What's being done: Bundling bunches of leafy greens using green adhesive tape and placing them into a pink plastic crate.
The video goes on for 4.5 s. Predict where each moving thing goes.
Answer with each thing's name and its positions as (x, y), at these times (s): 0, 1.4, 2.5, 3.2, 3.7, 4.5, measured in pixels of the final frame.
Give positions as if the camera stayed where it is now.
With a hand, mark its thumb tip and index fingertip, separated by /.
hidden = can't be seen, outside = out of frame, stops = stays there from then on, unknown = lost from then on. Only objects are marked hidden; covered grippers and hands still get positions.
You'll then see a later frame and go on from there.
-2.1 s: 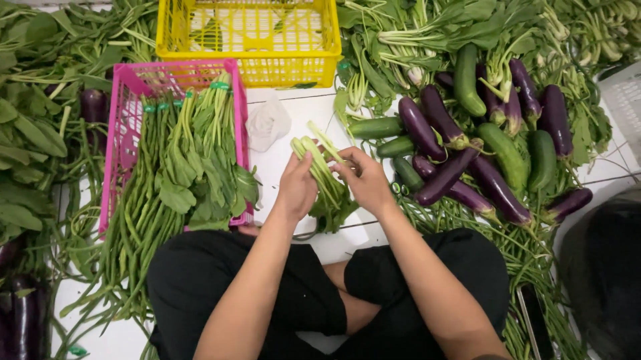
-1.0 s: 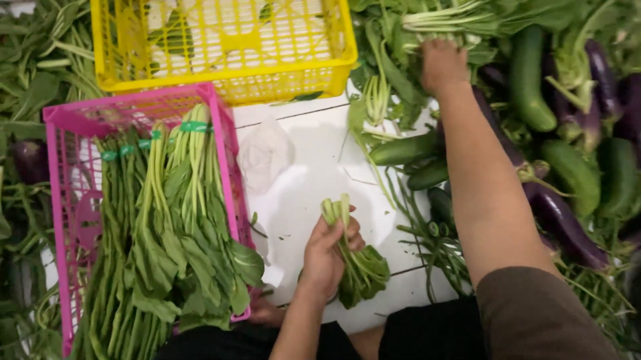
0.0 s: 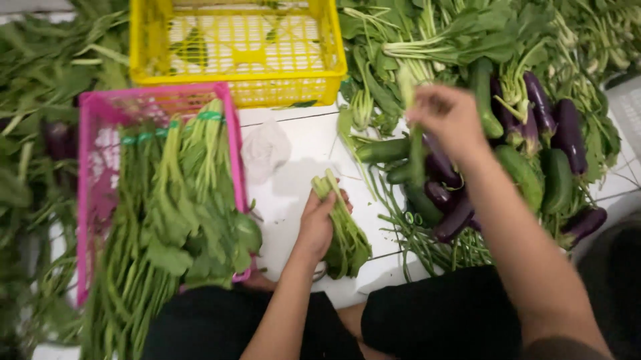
bunch of leafy greens: (343, 230) (341, 241) (327, 242) (331, 248) (332, 244) (334, 243)
leafy green stalk: (414, 130) (352, 211) (340, 212) hidden hidden hidden
left hand: (331, 192)/(335, 181) (326, 198)/(338, 185) (303, 197)/(321, 187) (316, 199)/(318, 192) (311, 196)/(314, 188) (315, 201)/(321, 191)
right hand: (401, 122)/(413, 100) (348, 214)/(351, 207) (337, 226)/(347, 209) (326, 228)/(335, 209) (350, 206)/(354, 201) (341, 210)/(348, 213)

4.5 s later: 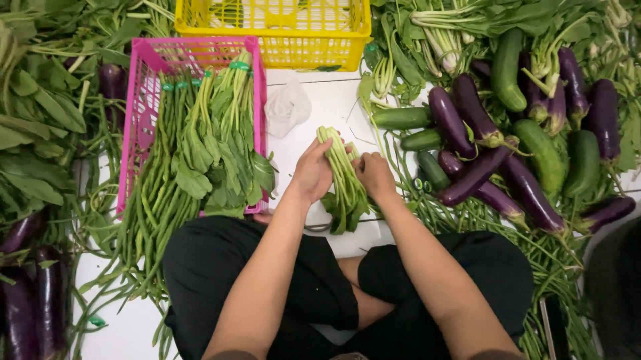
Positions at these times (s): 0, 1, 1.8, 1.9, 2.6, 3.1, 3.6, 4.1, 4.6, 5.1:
bunch of leafy greens: (344, 182) (340, 182) (329, 183) (330, 184) (332, 186) (334, 182) (370, 181) (383, 181) (375, 194) (375, 194)
roll of green tape: (317, 222) (317, 222) (317, 222) (317, 222) (317, 222) (317, 222) (317, 222) (337, 208) (358, 195) (372, 195)
left hand: (330, 139)/(337, 132) (313, 129)/(320, 127) (312, 131)/(323, 130) (314, 130)/(324, 131) (318, 134)/(330, 132) (319, 133)/(333, 127) (330, 153)/(328, 163) (325, 204)/(321, 205) (363, 202)/(349, 221) (363, 200)/(363, 202)
right hand: (356, 166)/(363, 170) (356, 155)/(356, 150) (438, 120)/(449, 115) (417, 130)/(427, 122) (366, 160)/(372, 157) (322, 173)/(328, 167) (376, 150)/(382, 144) (349, 179)/(349, 172) (364, 198)/(362, 174) (384, 194)/(383, 181)

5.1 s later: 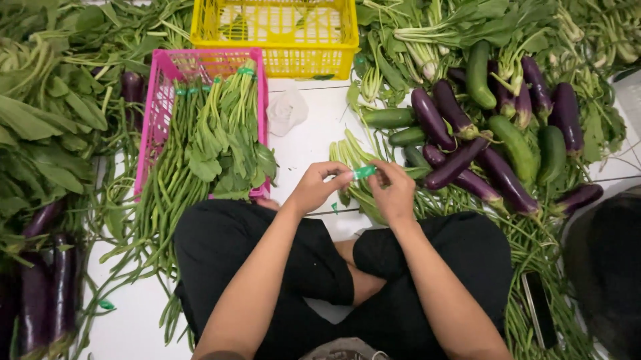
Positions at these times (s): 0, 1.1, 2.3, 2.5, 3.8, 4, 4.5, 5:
roll of green tape: (361, 174) (354, 155) stops
left hand: (352, 177)/(353, 180) (353, 181)/(355, 157) stops
right hand: (371, 176)/(370, 163) (354, 168)/(357, 163) (356, 168)/(359, 162) (357, 169)/(358, 168) (356, 170)/(360, 164) (354, 170)/(359, 160) (358, 167)/(363, 165) (363, 164)/(362, 169)

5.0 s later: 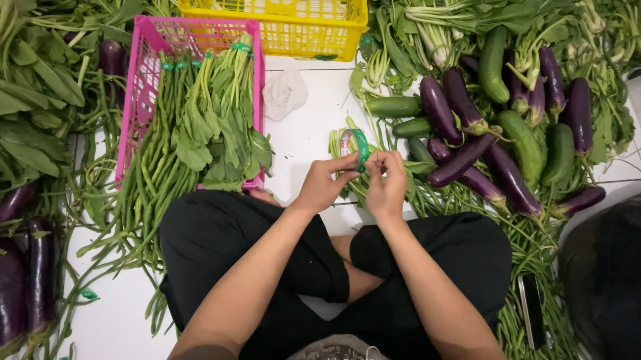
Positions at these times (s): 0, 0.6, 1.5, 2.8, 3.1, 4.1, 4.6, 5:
roll of green tape: (356, 148) (356, 166) (347, 178) (349, 170) (349, 170) (338, 193) (327, 197) (324, 196)
left hand: (357, 175)/(360, 151) (357, 173)/(355, 152) (350, 192)/(355, 168) (362, 174)/(358, 166) (360, 174)/(357, 168) (360, 187)/(356, 168) (353, 189)/(352, 181) (347, 190)/(350, 176)
right hand: (367, 159)/(366, 164) (371, 158)/(369, 163) (375, 160)/(385, 157) (356, 171)/(363, 163) (359, 165)/(363, 163) (376, 158)/(375, 160) stops

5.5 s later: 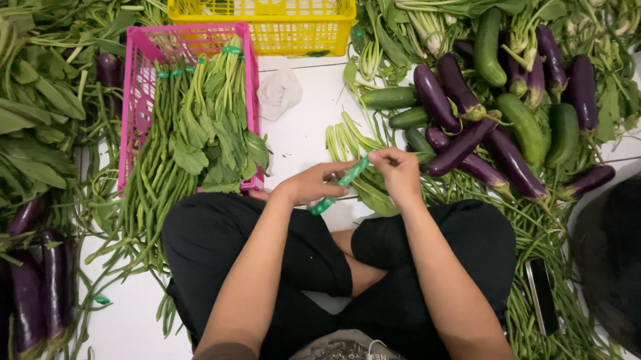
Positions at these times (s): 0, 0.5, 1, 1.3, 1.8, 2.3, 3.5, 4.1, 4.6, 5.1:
roll of green tape: (322, 204) (324, 209) (320, 193) (329, 197) (334, 195) (336, 197) (335, 200) (339, 203) stops
scissors: hidden hidden hidden hidden hidden hidden (391, 189) (383, 195) (380, 195) (374, 188)
left hand: (348, 192)/(356, 165) (348, 193)/(355, 160) (341, 164)/(341, 136) (341, 178)/(344, 136) (345, 178)/(344, 134) (346, 177)/(340, 139) (350, 191)/(348, 143) (353, 194)/(354, 149) (353, 196)/(357, 152) (353, 207)/(360, 154)
right hand: (368, 157)/(371, 158) (391, 142)/(396, 132) (444, 135)/(446, 128) (414, 167)/(409, 165) (398, 174)/(402, 157) (399, 171)/(415, 158) (394, 191)/(386, 182) (381, 206)/(379, 189) (377, 206)/(377, 190) (384, 202)/(380, 187)

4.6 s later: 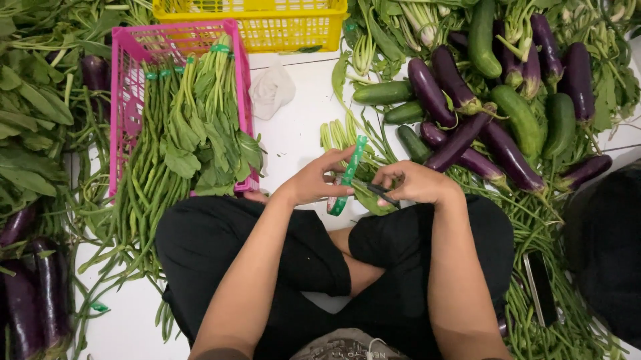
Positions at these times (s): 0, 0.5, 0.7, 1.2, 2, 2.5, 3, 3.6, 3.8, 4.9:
bunch of leafy greens: (365, 162) (365, 162) (365, 162) (365, 162) (365, 162) (365, 162) (349, 157) (347, 157) (344, 154) (325, 194)
roll of green tape: (337, 203) (337, 205) (337, 201) (340, 202) (334, 197) (312, 184) (306, 185) (306, 185) (306, 185) hidden
scissors: (378, 191) (372, 184) (386, 179) (393, 170) (408, 152) stops
cut strip of green tape: hidden hidden (354, 158) (358, 161) (391, 128) (404, 115) (364, 119) (358, 131) (358, 123) (355, 133)
left hand: (350, 193)/(353, 148) (351, 205)/(356, 150) (351, 202)/(354, 143) (353, 206)/(359, 148) (347, 206)/(359, 157) (325, 175)/(328, 155) (323, 153)/(325, 143) (318, 146)/(313, 134) (316, 132)/(305, 131) (320, 143)/(340, 136)
right hand: (375, 203)/(374, 186) (382, 197)/(378, 183) (395, 189)/(391, 174) (410, 151)/(407, 145) (411, 116)/(408, 122) (408, 124)/(415, 113) (347, 162)/(360, 121) (348, 162)/(365, 128) (345, 162)/(363, 122) (347, 165)/(348, 132)

